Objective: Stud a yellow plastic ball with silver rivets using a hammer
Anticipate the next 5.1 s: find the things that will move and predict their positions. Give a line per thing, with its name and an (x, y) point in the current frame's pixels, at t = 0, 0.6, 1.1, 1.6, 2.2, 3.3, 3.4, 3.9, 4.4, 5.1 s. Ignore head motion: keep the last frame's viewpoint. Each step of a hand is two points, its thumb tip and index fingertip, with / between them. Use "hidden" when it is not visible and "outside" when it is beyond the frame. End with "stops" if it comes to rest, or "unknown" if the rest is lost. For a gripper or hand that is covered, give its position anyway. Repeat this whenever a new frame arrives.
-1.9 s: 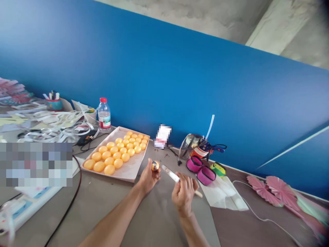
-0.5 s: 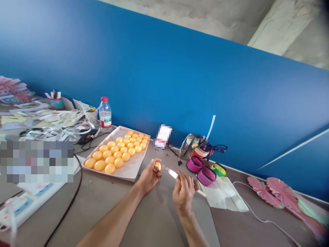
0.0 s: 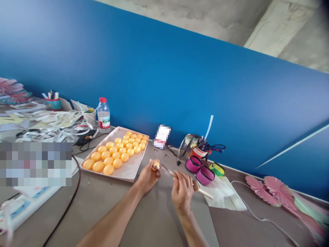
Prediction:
left hand: (153, 159)/(159, 161) (153, 159)/(159, 160) (156, 161)/(159, 158) (155, 161)/(159, 159) (157, 161)/(161, 162) (153, 159)/(160, 165) (153, 158)/(160, 165) (155, 160)/(161, 168) (156, 160)/(160, 162) (153, 159)/(160, 164)

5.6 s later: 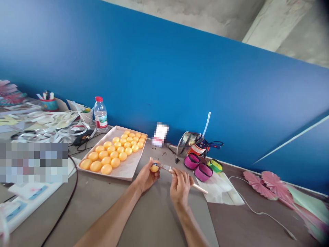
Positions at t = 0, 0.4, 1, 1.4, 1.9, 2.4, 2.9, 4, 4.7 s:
magenta strap loop: (192, 162) (192, 162) (192, 162) (192, 162) (189, 160) (185, 166) (184, 163) stops
magenta strap loop: (203, 172) (203, 172) (203, 172) (203, 172) (205, 171) (203, 172) (203, 171) (192, 171) (190, 171)
right hand: (174, 174)/(172, 169) (175, 174)/(172, 170) (174, 172)/(173, 169) (174, 174)/(173, 171) (190, 165)/(192, 156) (184, 177)/(182, 172) (191, 176)/(191, 172) (171, 179)/(175, 167) (165, 183)/(173, 167)

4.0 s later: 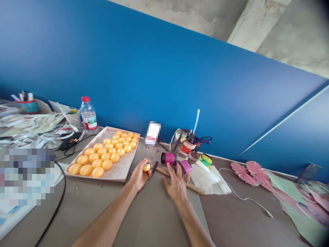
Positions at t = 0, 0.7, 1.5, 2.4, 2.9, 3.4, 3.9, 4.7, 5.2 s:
magenta strap loop: (168, 158) (168, 158) (169, 160) (173, 160) (172, 159) (178, 158) stops
magenta strap loop: (184, 167) (183, 167) (186, 169) (188, 163) (192, 159) (186, 166) (189, 166) stops
yellow-green strap loop: (206, 160) (206, 160) (206, 160) (206, 160) (206, 160) (206, 160) (203, 160) (201, 155) (196, 158)
right hand: (165, 177)/(168, 164) (159, 181)/(167, 164) (168, 171)/(175, 165) (186, 164)/(187, 161) (179, 163)/(177, 154) (185, 154)/(184, 151) (208, 163)/(204, 158) (208, 163)/(203, 162) (205, 165)/(196, 155)

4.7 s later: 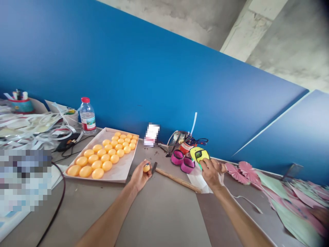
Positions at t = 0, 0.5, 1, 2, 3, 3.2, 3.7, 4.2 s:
yellow ball studded with rivets: (147, 167) (144, 169) (144, 169) (157, 157) (156, 162) (159, 162) (169, 174) (190, 170)
yellow-green strap loop: (199, 156) (194, 159) stops
left hand: (147, 160)/(149, 163) (147, 160)/(148, 164) (147, 160)/(149, 163) (148, 161)/(149, 158) (150, 163)/(148, 158) (153, 166)/(148, 158) (146, 168)/(146, 159) (141, 166)/(141, 159)
right hand: (205, 164)/(201, 162) (203, 166)/(194, 156) (199, 161)/(198, 152) (162, 168)/(159, 164) (161, 169)/(160, 163) (160, 168)/(160, 162) (166, 164)/(165, 159) (168, 164)/(165, 158)

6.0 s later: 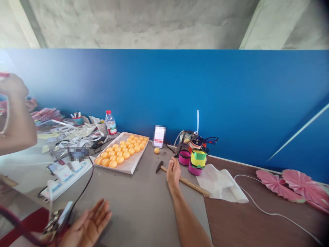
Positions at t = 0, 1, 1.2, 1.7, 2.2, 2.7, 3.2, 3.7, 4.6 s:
wooden-handled hammer: (184, 180) (184, 180) (184, 180) (184, 180) (184, 180) (184, 180) (193, 184) stops
small white rivet box: (58, 220) (58, 220) (58, 220) (58, 220) (115, 190) (153, 168) (159, 161) (157, 159) (157, 158)
heap of silver rivets: (53, 222) (53, 222) (53, 222) (53, 222) (114, 190) (153, 169) (158, 162) stops
left hand: (85, 211)/(98, 201) (73, 215)/(88, 199) (81, 205)/(93, 194) (91, 205)/(88, 189) (116, 193)/(115, 175) (152, 172)/(148, 158) (157, 165)/(154, 153) (156, 165)/(154, 151) (155, 162)/(158, 156)
right hand: (172, 161)/(171, 158) (172, 162)/(171, 158) (172, 162)/(171, 158) (172, 161)/(171, 158) (172, 161)/(171, 157) (173, 161)/(173, 157) (179, 166)/(180, 165) (170, 164)/(169, 159) (164, 167)/(163, 160)

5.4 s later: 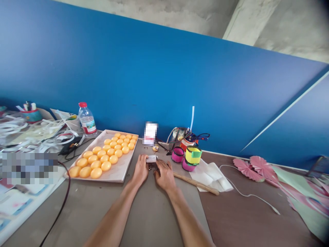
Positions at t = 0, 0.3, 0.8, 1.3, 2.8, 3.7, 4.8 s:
small white rivet box: (151, 160) (151, 160) (152, 160) (152, 159) (152, 156) (151, 158) (153, 153)
right hand: (157, 172)/(154, 161) (158, 172)/(154, 162) (157, 173)/(154, 164) (156, 173)/(154, 164) (158, 174)/(155, 166) (158, 172)/(155, 164) (160, 168)/(160, 156)

